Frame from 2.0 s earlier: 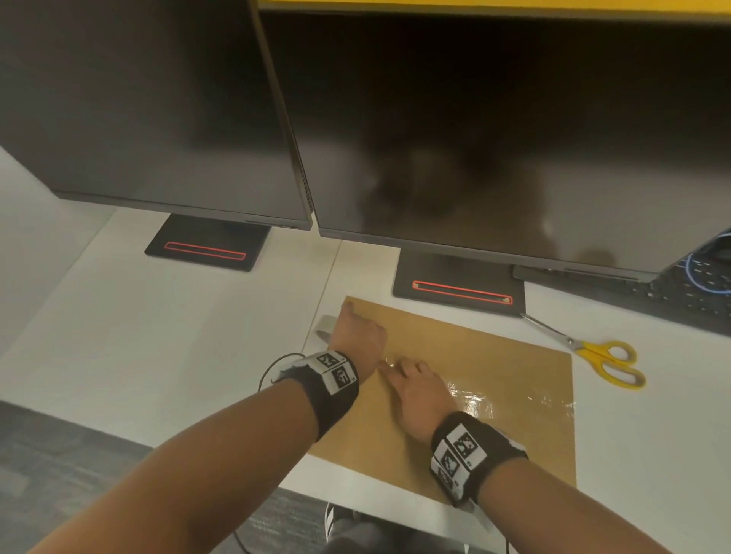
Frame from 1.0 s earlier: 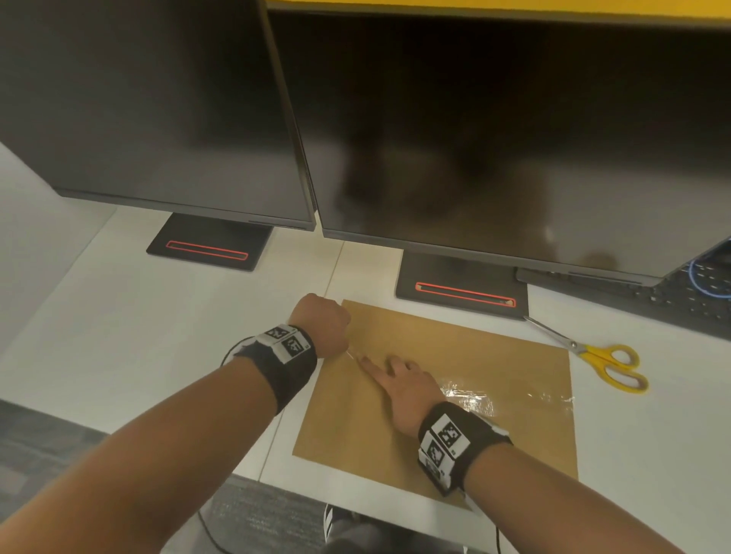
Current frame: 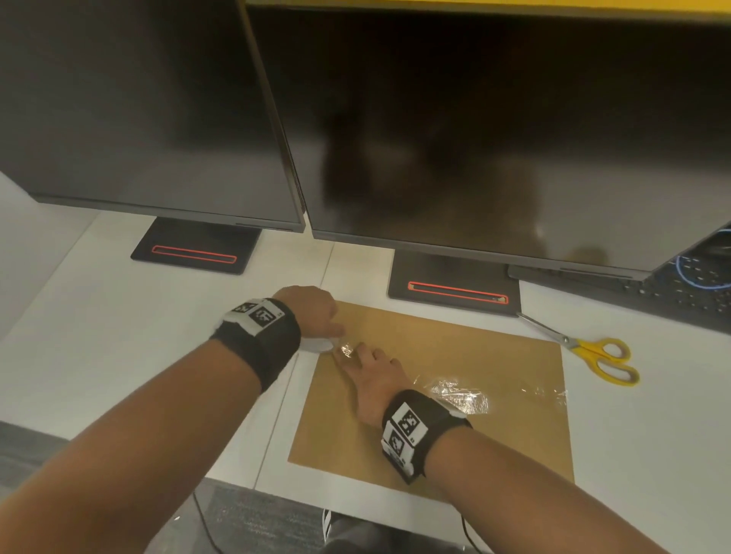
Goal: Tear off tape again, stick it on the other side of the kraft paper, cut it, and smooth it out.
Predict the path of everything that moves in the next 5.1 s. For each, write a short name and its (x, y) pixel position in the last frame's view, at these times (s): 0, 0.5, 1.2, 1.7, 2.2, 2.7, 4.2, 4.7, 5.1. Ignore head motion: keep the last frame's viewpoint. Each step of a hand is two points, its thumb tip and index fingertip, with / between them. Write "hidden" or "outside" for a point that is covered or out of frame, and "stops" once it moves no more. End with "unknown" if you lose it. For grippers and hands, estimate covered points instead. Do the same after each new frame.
roll of clear tape: (318, 336) hidden hidden hidden (288, 339) (292, 349) (292, 349) (293, 342) (293, 323)
yellow-handled scissors: (583, 348) (583, 348) (583, 348) (583, 348) (583, 348) (583, 348) (458, 357) (373, 365) (379, 365)
left hand: (346, 325)/(321, 329) (334, 335)/(317, 334) (323, 327)/(314, 328) (324, 322)/(314, 328) (326, 333)/(333, 313) (358, 363)/(367, 326) (373, 350)/(359, 312) (303, 366)/(312, 328) (301, 344)/(307, 335)
right hand: (367, 400)/(338, 347) (367, 405)/(336, 348) (363, 404)/(327, 342) (362, 402)/(324, 341) (391, 380)/(380, 349) (417, 389)/(395, 368) (477, 385)/(452, 345) (389, 379)/(368, 349) (393, 381)/(370, 351)

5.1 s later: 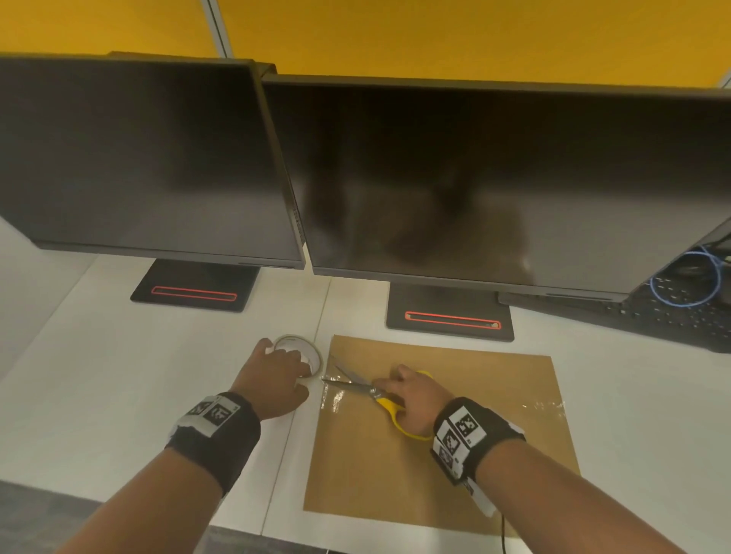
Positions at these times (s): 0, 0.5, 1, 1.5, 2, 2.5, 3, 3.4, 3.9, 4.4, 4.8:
roll of clear tape: (297, 358) (294, 353) (293, 353) (281, 346) (338, 339) (468, 361) (579, 378) (574, 374) (579, 379) stops
yellow-handled scissors: (382, 396) (367, 394) (362, 389) (359, 398) (414, 370) (553, 375) (626, 386) (629, 388) (629, 388) (632, 394) (632, 394)
left hand: (306, 379)/(310, 369) (305, 371)/(312, 362) (306, 373)/(308, 366) (292, 378)/(291, 377) (341, 372)/(355, 361) (459, 398)/(485, 389) (554, 420)/(575, 408) (561, 414)/(576, 405) (561, 418)/(596, 405) (479, 424)/(477, 388) (435, 454)/(431, 418)
right hand: (397, 412)/(372, 382) (380, 409)/(354, 375) (380, 400)/(353, 375) (382, 413)/(351, 382) (430, 387)/(417, 359) (569, 403)/(560, 398) (634, 404)/(629, 400) (639, 409)/(629, 406) (640, 412)/(630, 405) (488, 413)/(466, 386) (465, 423)/(457, 381)

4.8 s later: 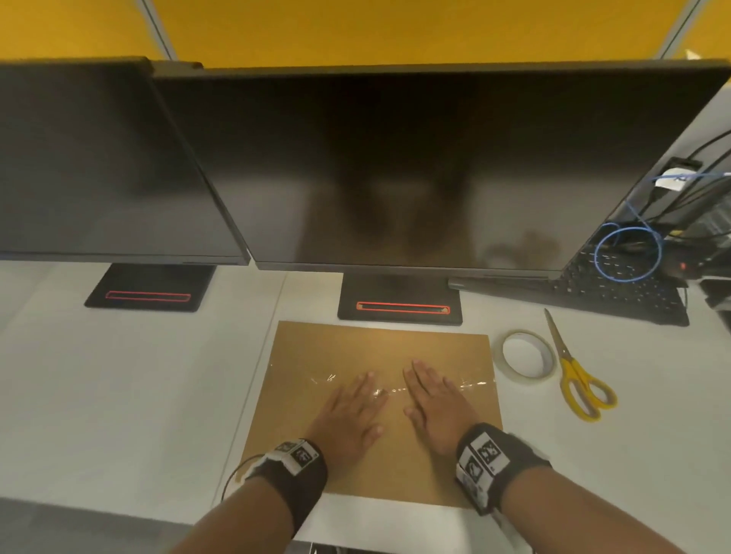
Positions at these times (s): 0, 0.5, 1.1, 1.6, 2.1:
left hand: (380, 438)/(381, 404) (331, 386)/(301, 349) (330, 386)/(305, 349) (346, 395)/(332, 354) (392, 420)/(382, 370)
right hand: (407, 406)/(405, 366) (402, 403)/(404, 366) (410, 408)/(441, 357) (418, 410)/(432, 360) (420, 418)/(413, 380)

